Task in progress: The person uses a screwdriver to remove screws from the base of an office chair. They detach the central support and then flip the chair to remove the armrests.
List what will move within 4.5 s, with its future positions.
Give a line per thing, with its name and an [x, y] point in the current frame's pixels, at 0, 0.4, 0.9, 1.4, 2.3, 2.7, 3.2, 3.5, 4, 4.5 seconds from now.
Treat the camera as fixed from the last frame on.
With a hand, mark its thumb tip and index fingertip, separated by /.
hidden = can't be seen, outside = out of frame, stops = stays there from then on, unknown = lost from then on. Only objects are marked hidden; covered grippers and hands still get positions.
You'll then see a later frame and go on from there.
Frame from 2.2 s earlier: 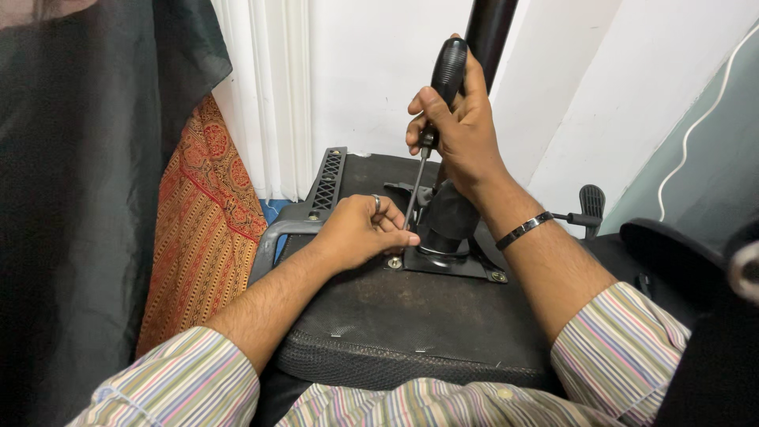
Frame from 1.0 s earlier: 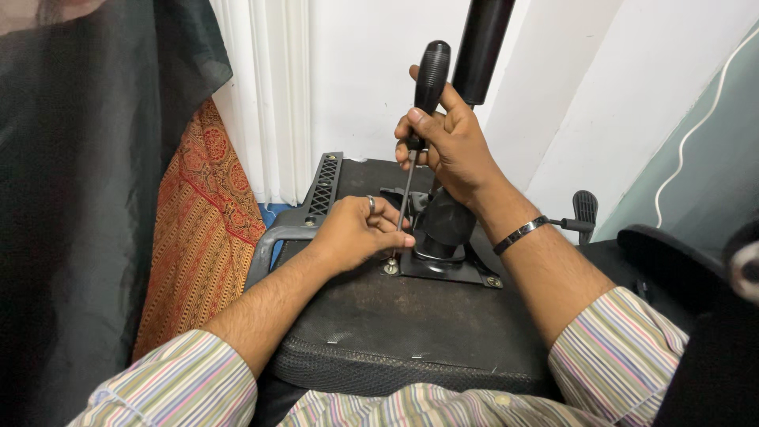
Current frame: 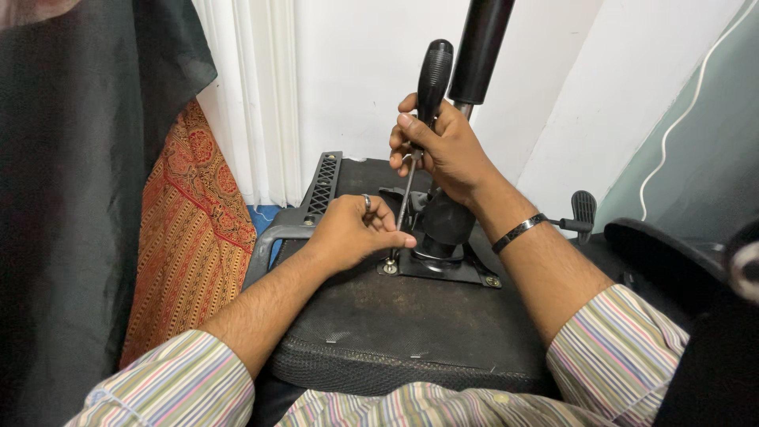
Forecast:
large black-handled screwdriver: [416, 148] [421, 150] [416, 151] [417, 148] [412, 148] [413, 148] [415, 148] [412, 150] [398, 134] [291, 109]
brass screw with washer: [390, 268] [390, 268] [390, 268] [390, 268] [390, 268] [390, 268] [390, 268] [390, 268] [390, 268] [370, 259]
left hand: [411, 242]/[386, 236] [405, 230]/[408, 217] [400, 233]/[397, 225] [403, 231]/[396, 223] [403, 230]/[402, 221] [405, 231]/[397, 221] [396, 227]/[405, 213] [401, 234]/[394, 222] [374, 206]/[381, 195] [323, 179]/[328, 170]
right hand: [403, 114]/[401, 110] [402, 114]/[404, 116] [418, 99]/[433, 61] [428, 95]/[467, 45] [415, 102]/[454, 45] [432, 95]/[456, 46] [417, 105]/[452, 48] [417, 101]/[419, 79] [433, 99]/[451, 65] [377, 264]/[355, 249]

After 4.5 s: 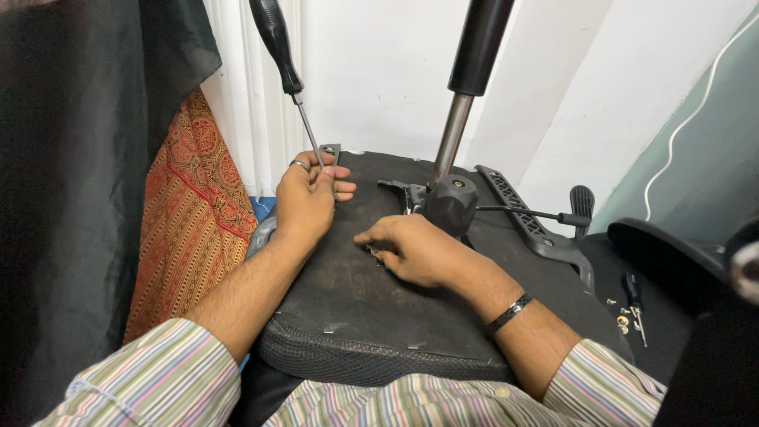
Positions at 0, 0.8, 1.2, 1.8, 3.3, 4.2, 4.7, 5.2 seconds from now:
large black-handled screwdriver: [296, 96] [344, 122] [349, 126] [354, 130] [435, 171] [569, 180] [552, 185] [544, 187]
brass screw with washer: [375, 251] [391, 231] [399, 220] [390, 223] [638, 329] [627, 323] stops
left hand: [328, 169]/[333, 160] [388, 207]/[350, 195] [385, 213]/[353, 201] [382, 207]/[356, 202] [410, 227]/[381, 225] [527, 229]/[538, 243] [516, 247]/[524, 249] [509, 246]/[524, 237]
right hand: [381, 256]/[359, 241] [391, 213]/[394, 205] [388, 219]/[393, 197] [378, 229]/[395, 215] [629, 332]/[631, 323] [595, 139]/[588, 122] [581, 151]/[647, 74] [566, 153]/[628, 81]

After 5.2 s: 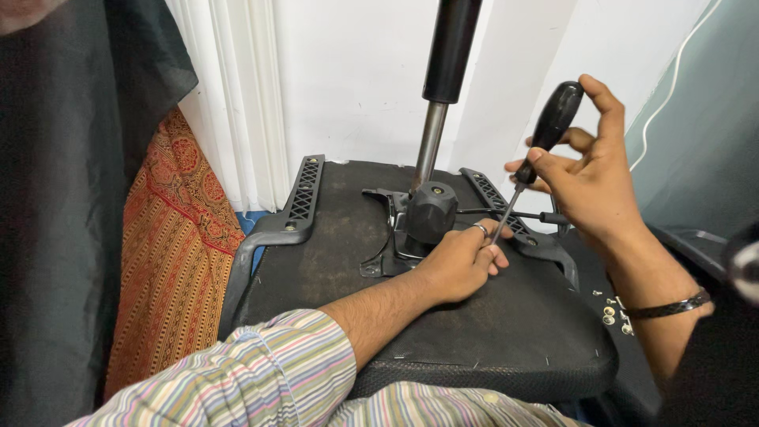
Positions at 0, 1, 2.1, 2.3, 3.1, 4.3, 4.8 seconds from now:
large black-handled screwdriver: [521, 186] [524, 192] [501, 177] [500, 186] [520, 187] [528, 193] [530, 188]
left hand: [493, 246]/[507, 236] [491, 242]/[508, 246] [491, 239]/[500, 241] [492, 238]/[503, 221] [491, 241]/[506, 234] [503, 192]/[510, 169] [536, 211]/[529, 208]
right hand: [538, 153]/[589, 82] [543, 132]/[570, 88] [511, 88]/[505, 81] [535, 72]/[508, 90] [579, 84]/[561, 70] [595, 106]/[593, 79] [578, 109]/[589, 70]

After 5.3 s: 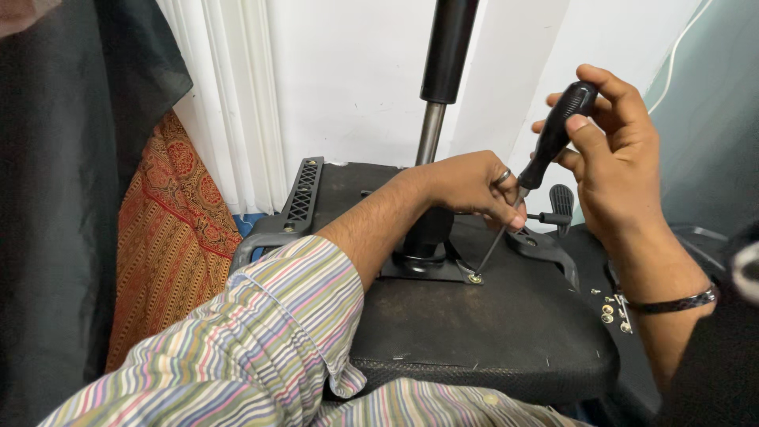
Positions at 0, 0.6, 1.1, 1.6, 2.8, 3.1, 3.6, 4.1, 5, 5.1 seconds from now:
left hand: [522, 228]/[501, 221] [513, 233]/[516, 228] [513, 231]/[498, 221] [518, 233]/[507, 224] [521, 237]/[499, 222] [515, 236]/[505, 226] [514, 227]/[500, 218] [523, 224]/[522, 215] [509, 243]/[497, 223] [513, 238]/[501, 221]
right hand: [572, 122]/[578, 76] [577, 121]/[591, 79] [579, 115]/[586, 77] [582, 116]/[588, 76] [576, 117]/[596, 66] [564, 125]/[586, 72] [557, 127]/[587, 61] [573, 131]/[592, 67] [561, 121]/[579, 76] [561, 123]/[585, 75]

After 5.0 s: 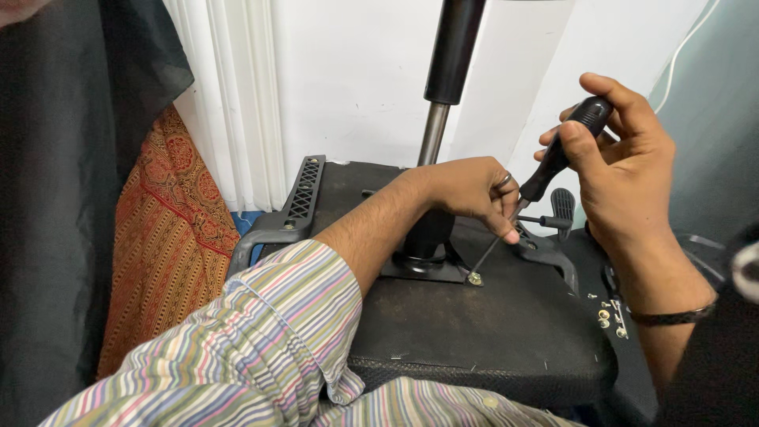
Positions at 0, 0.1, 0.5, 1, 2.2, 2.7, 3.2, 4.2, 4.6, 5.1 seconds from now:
large black-handled screwdriver: [524, 202] [523, 200] [522, 195] [526, 195] [533, 193] [528, 165] [511, 151] [503, 149] [499, 149] [494, 148]
left hand: [510, 244]/[498, 224] [514, 240]/[502, 223] [516, 230]/[501, 218] [521, 223]/[507, 217] [518, 229]/[523, 209] [523, 199]/[520, 198] [509, 179]/[506, 176] [503, 173]/[500, 177] [499, 173]/[495, 177] [492, 171]/[487, 178]
right hand: [567, 123]/[585, 79] [566, 125]/[591, 78] [551, 132]/[588, 69] [569, 124]/[590, 64] [576, 120]/[600, 60] [608, 125]/[622, 72] [472, 275]/[497, 282] [480, 278]/[476, 260] [475, 286]/[469, 268] [480, 280]/[466, 261]

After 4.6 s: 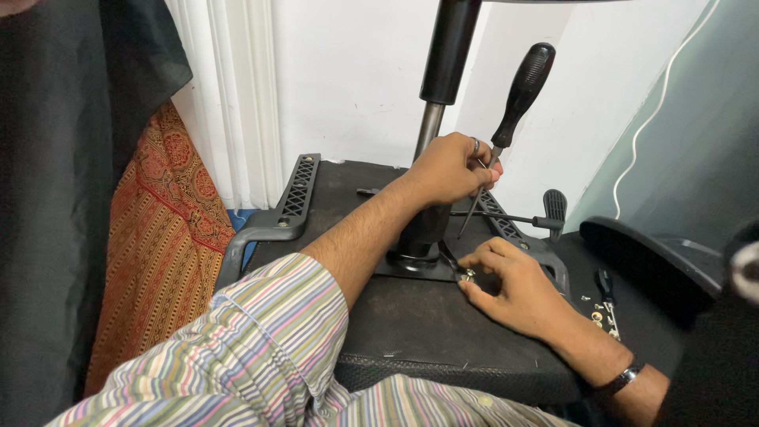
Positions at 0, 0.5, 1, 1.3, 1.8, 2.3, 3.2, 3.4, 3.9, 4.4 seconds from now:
large black-handled screwdriver: [496, 151] [491, 150] [492, 150] [493, 150] [494, 148] [497, 129] [502, 144] [508, 150] [517, 158] [520, 166]
brass screw with washer: [467, 275] [466, 276] [464, 274] [472, 275] [485, 276] [540, 175] [516, 178] [511, 180] [569, 263] [601, 308]
left hand: [495, 174]/[492, 178] [489, 173]/[483, 179] [489, 174]/[485, 181] [490, 176]/[487, 182] [488, 170]/[493, 171] [505, 146]/[499, 158] [501, 183]/[504, 188] [506, 185]/[502, 187] [517, 175]/[515, 187] [520, 185]/[518, 195]
right hand: [470, 286]/[465, 268] [475, 280]/[462, 261] [465, 280]/[464, 269] [469, 277]/[461, 267] [482, 285]/[481, 274] [536, 176]/[538, 168] [519, 181]/[523, 172] [519, 184]/[515, 173] [575, 194]/[573, 187] [607, 317]/[607, 310]

